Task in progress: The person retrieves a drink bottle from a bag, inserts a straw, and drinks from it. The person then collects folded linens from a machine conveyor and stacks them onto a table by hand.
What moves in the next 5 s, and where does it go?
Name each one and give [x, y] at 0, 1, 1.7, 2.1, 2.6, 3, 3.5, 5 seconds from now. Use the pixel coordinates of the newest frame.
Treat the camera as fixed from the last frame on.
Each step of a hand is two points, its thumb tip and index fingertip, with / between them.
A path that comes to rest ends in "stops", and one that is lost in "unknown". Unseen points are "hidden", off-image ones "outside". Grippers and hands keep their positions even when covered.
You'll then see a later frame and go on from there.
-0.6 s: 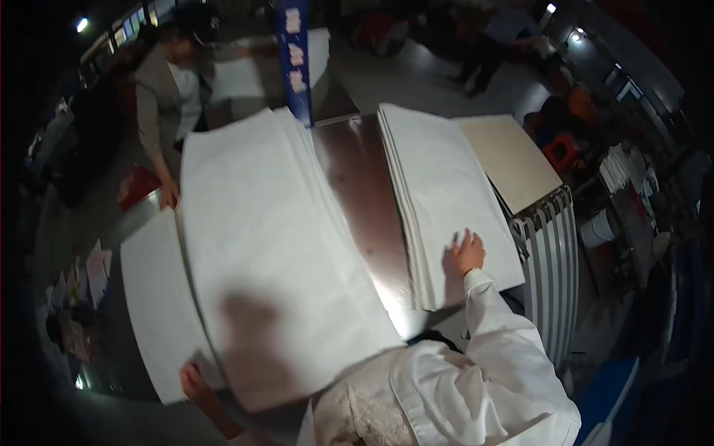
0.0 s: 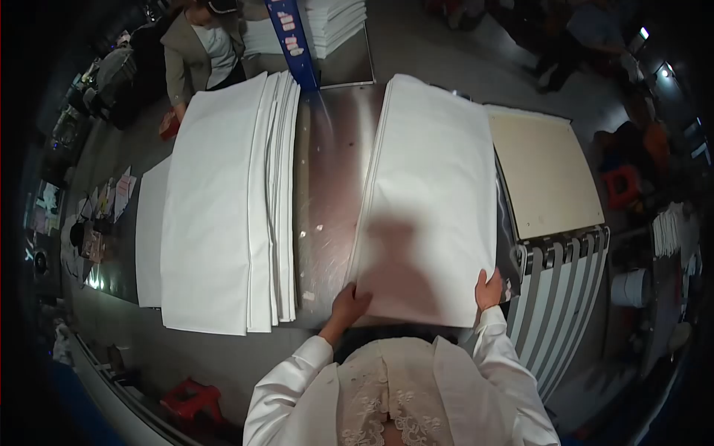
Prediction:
bundle of folded white linens: [430, 195] [417, 188] [225, 213] [211, 213] [217, 202] [217, 202] [217, 202] hidden
bundle of folded white linens: hidden hidden [396, 177] [396, 177] [396, 177] [425, 196] [439, 199] [217, 213]
left hand: [369, 295]/[360, 285] [323, 349]/[344, 309] [164, 309]/[169, 308] [161, 308]/[165, 310] [279, 334]/[274, 327] [355, 301]/[346, 290] [426, 313]/[428, 298] [152, 315]/[151, 310]
right hand: [481, 272]/[497, 267] [460, 143]/[462, 135] [284, 155]/[297, 154] [279, 179]/[292, 176] [448, 259]/[466, 249] [474, 252]/[480, 253] [488, 229]/[471, 230] [270, 173]/[283, 172]

